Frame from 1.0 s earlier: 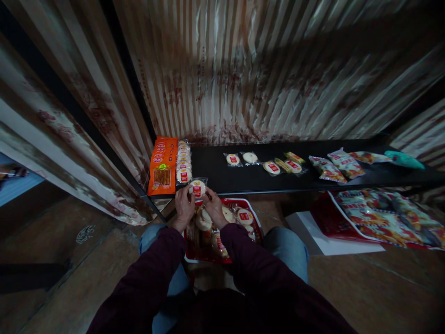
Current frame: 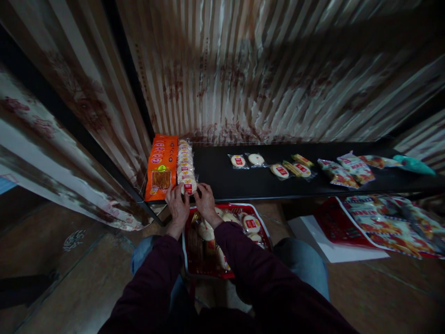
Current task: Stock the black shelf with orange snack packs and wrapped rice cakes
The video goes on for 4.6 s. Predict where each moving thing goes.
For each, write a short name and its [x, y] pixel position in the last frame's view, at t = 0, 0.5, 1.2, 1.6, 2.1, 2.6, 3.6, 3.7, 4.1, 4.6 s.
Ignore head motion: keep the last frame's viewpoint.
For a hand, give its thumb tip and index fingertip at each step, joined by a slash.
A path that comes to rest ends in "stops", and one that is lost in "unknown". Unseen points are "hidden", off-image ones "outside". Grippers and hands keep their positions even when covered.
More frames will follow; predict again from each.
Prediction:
left hand: [186, 193]/[183, 183] [185, 191]/[182, 182] [186, 191]/[182, 182] [189, 191]/[185, 181] [189, 191]/[184, 181] [188, 191]/[184, 181] [213, 220]/[220, 212] [218, 228]/[221, 217] [226, 239]/[225, 223] [226, 243]/[227, 225]
right hand: [196, 191]/[194, 184] [195, 191]/[193, 183] [194, 190]/[194, 181] [194, 190]/[194, 180] [194, 190]/[195, 178] [194, 190]/[196, 180] [217, 215]/[213, 204] [227, 220]/[224, 209] [231, 233]/[229, 221] [233, 240]/[230, 225]

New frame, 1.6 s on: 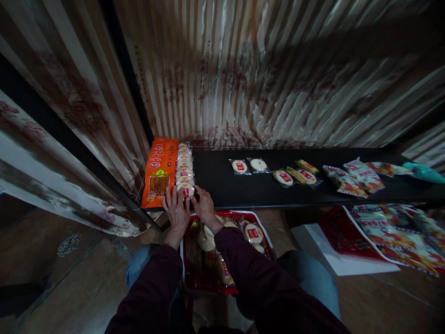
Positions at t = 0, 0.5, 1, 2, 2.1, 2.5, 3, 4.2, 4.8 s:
wrapped round white rice cake: hidden hidden hidden hidden hidden [229, 232] [231, 238] [235, 238] [236, 240]
left hand: [188, 199]/[183, 188] [188, 198]/[183, 187] [187, 199]/[183, 188] [212, 230]/[220, 221] [218, 239]/[221, 227] [226, 251]/[225, 233] [227, 256]/[228, 236] [231, 245]/[225, 231] [227, 235]/[223, 229]
right hand: [193, 197]/[194, 186] [193, 197]/[194, 185] [193, 197]/[195, 186] [217, 225]/[213, 213] [228, 231]/[224, 218] [231, 244]/[230, 231] [234, 252]/[231, 235] unknown

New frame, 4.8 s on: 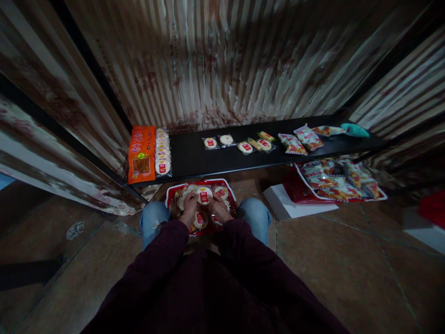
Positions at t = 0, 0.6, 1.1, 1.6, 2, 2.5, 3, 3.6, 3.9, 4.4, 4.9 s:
wrapped round white rice cake: [204, 196] [203, 195] [206, 197] [205, 197] [205, 194] [206, 190] [201, 181] [195, 171] [192, 165] [189, 160] [189, 153]
left hand: [198, 194]/[197, 191] [198, 193]/[197, 189] [201, 195]/[200, 191] [200, 195]/[199, 192] [199, 191]/[199, 189] [200, 188]/[200, 185] [196, 178]/[194, 176] [190, 174]/[187, 168] [187, 170]/[186, 164] [182, 165]/[182, 159] [184, 158]/[182, 152]
right hand: [207, 196]/[206, 190] [211, 190]/[208, 190] stops

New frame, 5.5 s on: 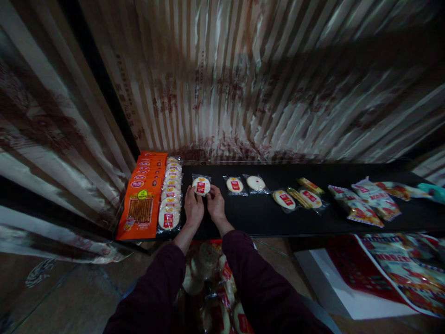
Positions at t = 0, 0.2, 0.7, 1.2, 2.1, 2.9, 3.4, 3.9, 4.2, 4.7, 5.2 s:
wrapped round white rice cake: [201, 186] [200, 182] [197, 175] [195, 169] [191, 164] stops
left hand: [197, 194]/[196, 187] [197, 191]/[197, 184] [196, 185]/[195, 179] [195, 176]/[195, 171] [192, 173]/[191, 169] [193, 172]/[190, 168] [193, 173]/[190, 168] [194, 179]/[193, 170] stops
right hand: [208, 194]/[208, 186] [206, 190]/[208, 182] [203, 182]/[204, 177] [202, 176]/[203, 171] [198, 172]/[197, 165] [199, 172]/[198, 167] [200, 173]/[197, 168] [205, 177]/[201, 172] [206, 180]/[201, 175] [201, 171]/[202, 168] [198, 170]/[198, 169]

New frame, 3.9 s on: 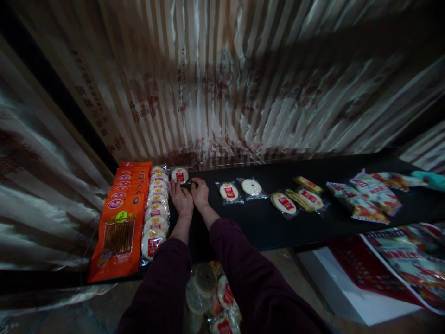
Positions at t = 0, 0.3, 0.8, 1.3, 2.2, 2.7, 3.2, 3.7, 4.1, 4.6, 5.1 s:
left hand: [182, 189]/[181, 179] [185, 194]/[186, 182] [183, 193]/[184, 184] [185, 192]/[184, 181] [188, 191]/[183, 182] [187, 191]/[183, 181] [185, 194]/[187, 187] [196, 217]/[197, 207] [209, 269]/[206, 246] [195, 318]/[199, 289] [192, 331]/[191, 301]
right hand: [194, 185]/[190, 181] [196, 189]/[190, 184] [190, 180]/[192, 175] [186, 178]/[187, 177] [186, 176]/[187, 175] [186, 177]/[188, 173] [193, 187]/[194, 181] [199, 209]/[192, 206] [207, 251]/[198, 245] [212, 312]/[201, 290] [211, 319]/[203, 294]

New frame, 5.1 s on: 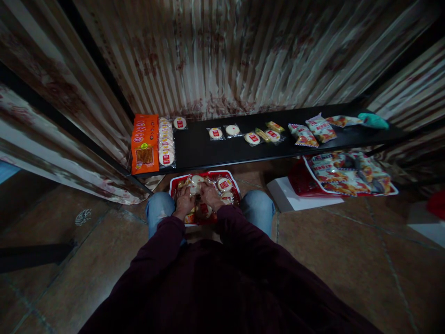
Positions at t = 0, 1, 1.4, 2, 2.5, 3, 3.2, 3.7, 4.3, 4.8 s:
wrapped round white rice cake: hidden [205, 183] [205, 183] [204, 185] [198, 189] [201, 190] [201, 189] [202, 189] [202, 187] [197, 187]
right hand: [202, 192]/[198, 184] [213, 189]/[210, 186] unknown

